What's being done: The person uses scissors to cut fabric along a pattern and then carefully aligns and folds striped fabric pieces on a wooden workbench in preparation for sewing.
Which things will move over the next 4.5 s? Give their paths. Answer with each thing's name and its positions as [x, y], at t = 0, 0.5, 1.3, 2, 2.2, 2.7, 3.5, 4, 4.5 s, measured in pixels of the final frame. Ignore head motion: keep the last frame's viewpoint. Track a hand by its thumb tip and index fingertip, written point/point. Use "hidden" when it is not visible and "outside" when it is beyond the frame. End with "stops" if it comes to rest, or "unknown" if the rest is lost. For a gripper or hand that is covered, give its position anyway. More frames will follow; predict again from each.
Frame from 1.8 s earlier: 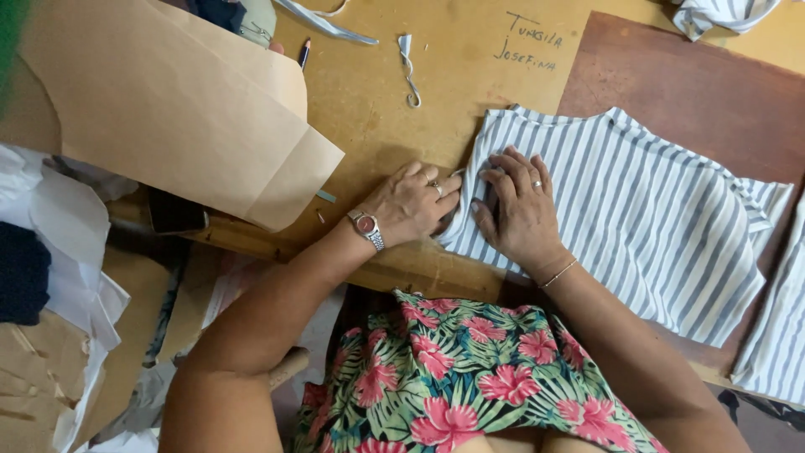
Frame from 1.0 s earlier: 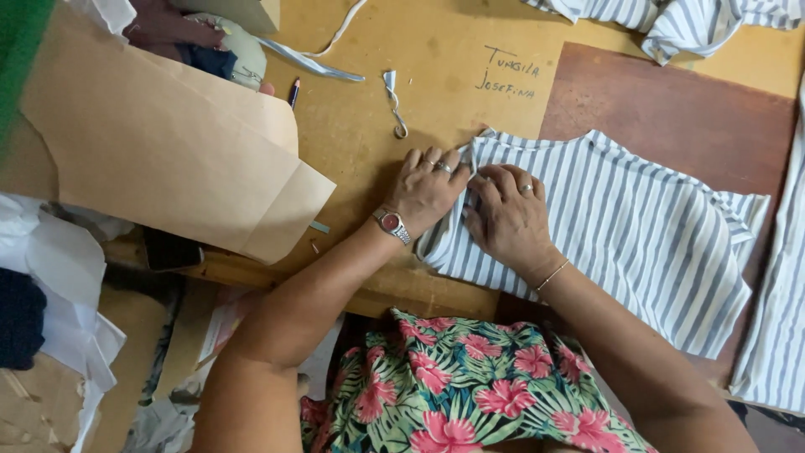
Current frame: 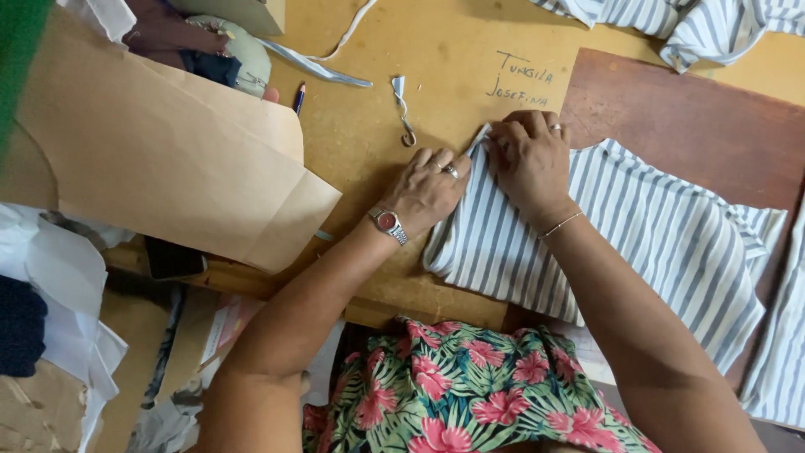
left hand: [456, 179]/[462, 178] [476, 164]/[471, 153] [473, 165]/[469, 161] [456, 202]/[449, 180] [454, 196]/[446, 181] [442, 221]/[436, 198] [428, 258]/[419, 250] [441, 253]/[426, 259] [441, 244]/[439, 235]
right hand: [489, 144]/[496, 136] [488, 152]/[482, 137] [489, 145]/[496, 137] [449, 209]/[469, 157] [445, 212]/[469, 156] [439, 225]/[450, 190] [433, 244]/[444, 200] [444, 237]/[442, 199] [444, 238]/[443, 198]

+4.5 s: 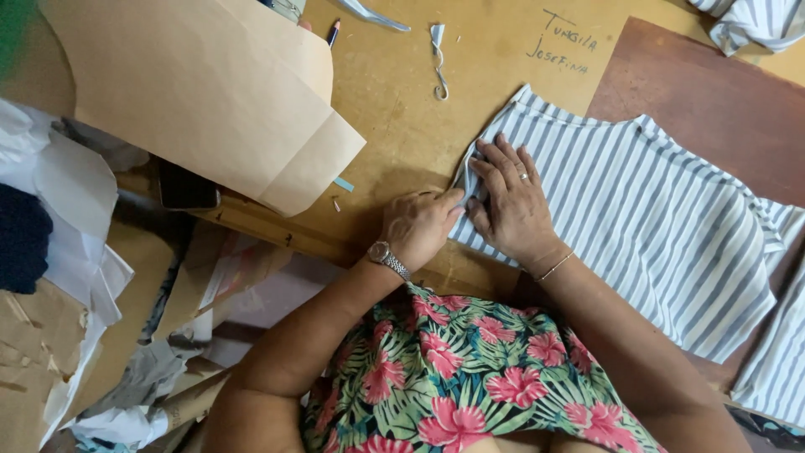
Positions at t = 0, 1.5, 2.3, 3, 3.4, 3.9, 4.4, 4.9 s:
left hand: [461, 209]/[460, 200] [464, 213]/[460, 217] [459, 205]/[481, 181] [533, 197]/[535, 142] [533, 199]/[537, 142] [531, 199]/[535, 142] [536, 188]/[528, 137] [547, 184]/[524, 123]
right hand: [467, 201]/[470, 161] [468, 199]/[461, 154] [509, 146]/[513, 100] [546, 131]/[544, 99] [648, 156]/[653, 131] [650, 151]/[651, 123] [533, 130]/[530, 114] [522, 110]/[527, 95]

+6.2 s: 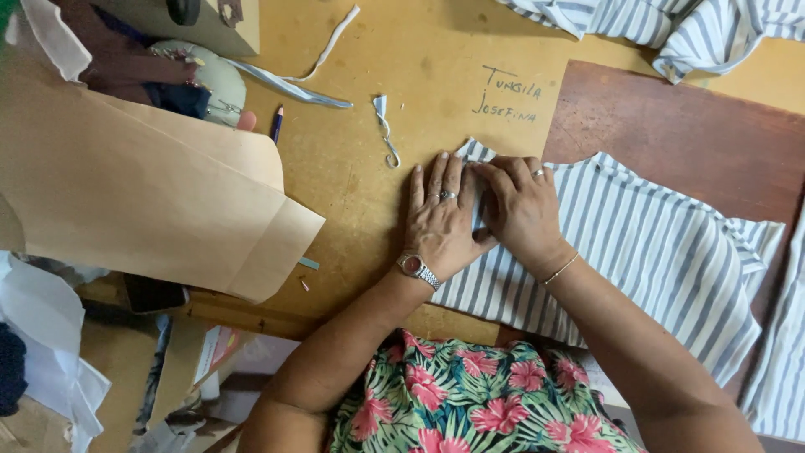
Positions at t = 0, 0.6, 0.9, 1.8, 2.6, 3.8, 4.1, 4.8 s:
blue and white striped fabric piece: [596, 254] [595, 256] [584, 262] [574, 280] [582, 281] [582, 280] [587, 275] [586, 274]
left hand: [500, 235]/[472, 170] [496, 235]/[472, 165] [461, 253]/[458, 186] [423, 240]/[420, 230] [428, 231]/[419, 222] [415, 236]/[411, 226] [427, 239]/[425, 231] [429, 235]/[428, 234]
right hand: [486, 179]/[477, 167] [485, 168]/[481, 145] [443, 225]/[457, 169] [428, 251]/[449, 179] [428, 231]/[451, 178] [427, 231]/[449, 176] [428, 230]/[451, 175] [435, 223]/[450, 176]

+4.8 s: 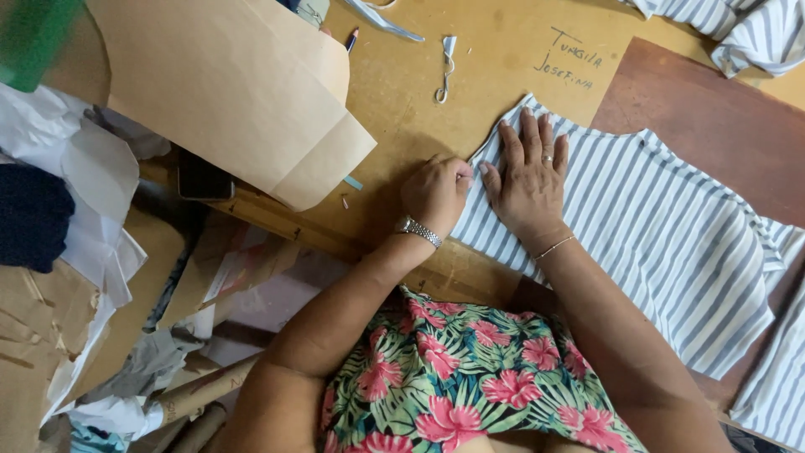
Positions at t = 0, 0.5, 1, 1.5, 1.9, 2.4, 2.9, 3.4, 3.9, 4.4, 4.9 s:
blue and white striped fabric piece: [619, 233] [619, 232] [620, 232] [619, 232] [620, 231] [620, 232] [622, 244] [621, 240] [587, 198] [589, 196] [594, 206]
gray-green pincushion: [312, 9] [312, 9] [312, 9] [312, 9] [312, 9] [312, 9] [312, 9] [312, 9] [312, 9] outside outside
left hand: [470, 181]/[468, 181] [476, 181]/[467, 172] [474, 174]/[469, 172] [473, 173]/[469, 167] [471, 166]/[464, 166] [456, 205]/[445, 188] [482, 209]/[487, 192] [477, 211]/[490, 172] [458, 208]/[463, 202] [474, 214]/[489, 197] [452, 207]/[469, 195]
right hand: [482, 163]/[504, 122] [480, 164]/[504, 122] [481, 165]/[504, 123] [480, 170]/[495, 152] [483, 167]/[478, 155] [463, 194]/[472, 158] [452, 229]/[471, 158] [457, 229]/[473, 151] [342, 22]/[342, 14] outside/[296, 6] outside

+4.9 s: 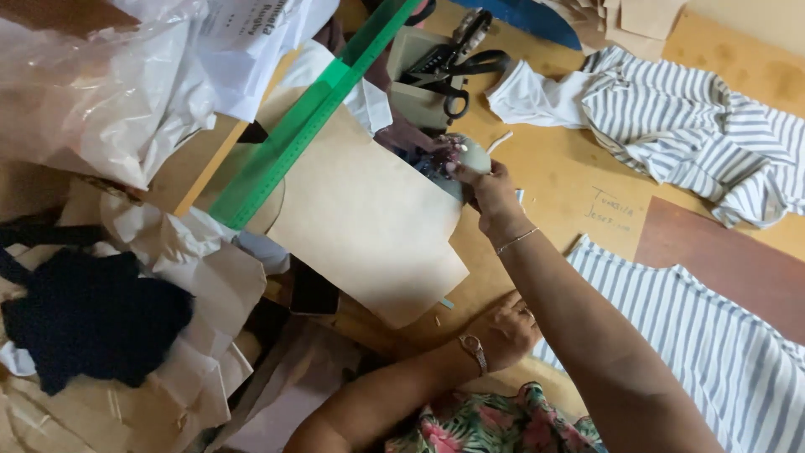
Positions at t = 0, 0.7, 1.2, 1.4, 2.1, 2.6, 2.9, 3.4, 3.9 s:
blue and white striped fabric piece: [673, 333] [680, 354] [672, 352] [672, 347] [684, 355] [683, 352] [686, 352] stops
gray-green pincushion: [458, 164] [488, 167] stops
sewing pin: hidden [511, 189] [543, 167] [691, 206] [638, 276] [612, 259] [611, 258] stops
left hand: [533, 328]/[550, 318] [542, 334]/[546, 323] [538, 326]/[548, 327] [541, 326]/[548, 322] [575, 258]/[577, 250] [576, 244]/[569, 237] [573, 241]/[570, 234] [587, 247]/[588, 240] [592, 254]/[586, 234]
right hand: [448, 165]/[470, 160] [516, 199]/[517, 193] [560, 170]/[563, 175] [689, 203]/[686, 220] [641, 279]/[643, 284] [614, 260]/[615, 265] stops

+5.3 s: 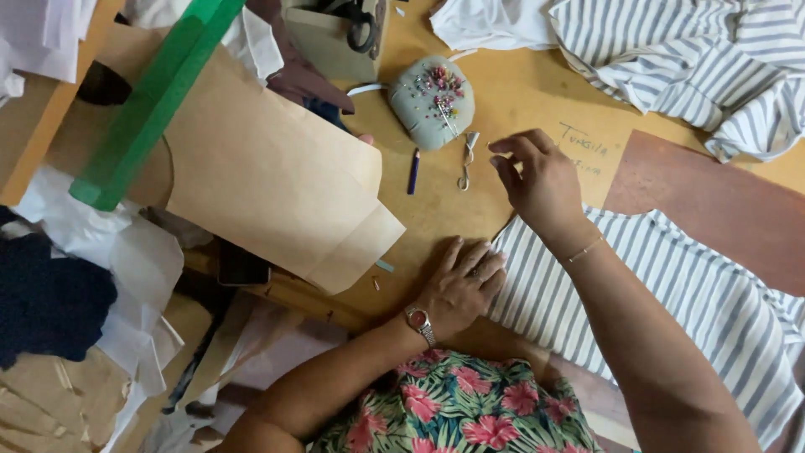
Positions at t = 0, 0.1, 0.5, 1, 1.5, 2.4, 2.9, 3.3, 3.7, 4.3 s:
blue and white striped fabric piece: [635, 302] [635, 303] [608, 308] [633, 301] [638, 305] [633, 307] [639, 312] [634, 303] [634, 298] [629, 299]
sewing pin: hidden hidden [440, 105] [528, 259] [514, 264] [513, 265] [509, 261] [506, 257] stops
left hand: [492, 291]/[501, 274] [484, 296]/[492, 281] [478, 288]/[479, 286] [496, 262]/[493, 247] [498, 260]/[492, 254] [498, 257]/[494, 239] [524, 240]/[532, 233] [521, 215]/[523, 215] [531, 196]/[538, 195] [527, 196]/[532, 198]
right hand: [496, 160]/[497, 151] [469, 145]/[467, 134] [445, 113]/[449, 116] [531, 258]/[537, 261] [521, 271]/[526, 267] [517, 267]/[521, 267] [548, 219]/[541, 212] [546, 219]/[543, 211] [555, 211]/[557, 207] [597, 186]/[605, 184]

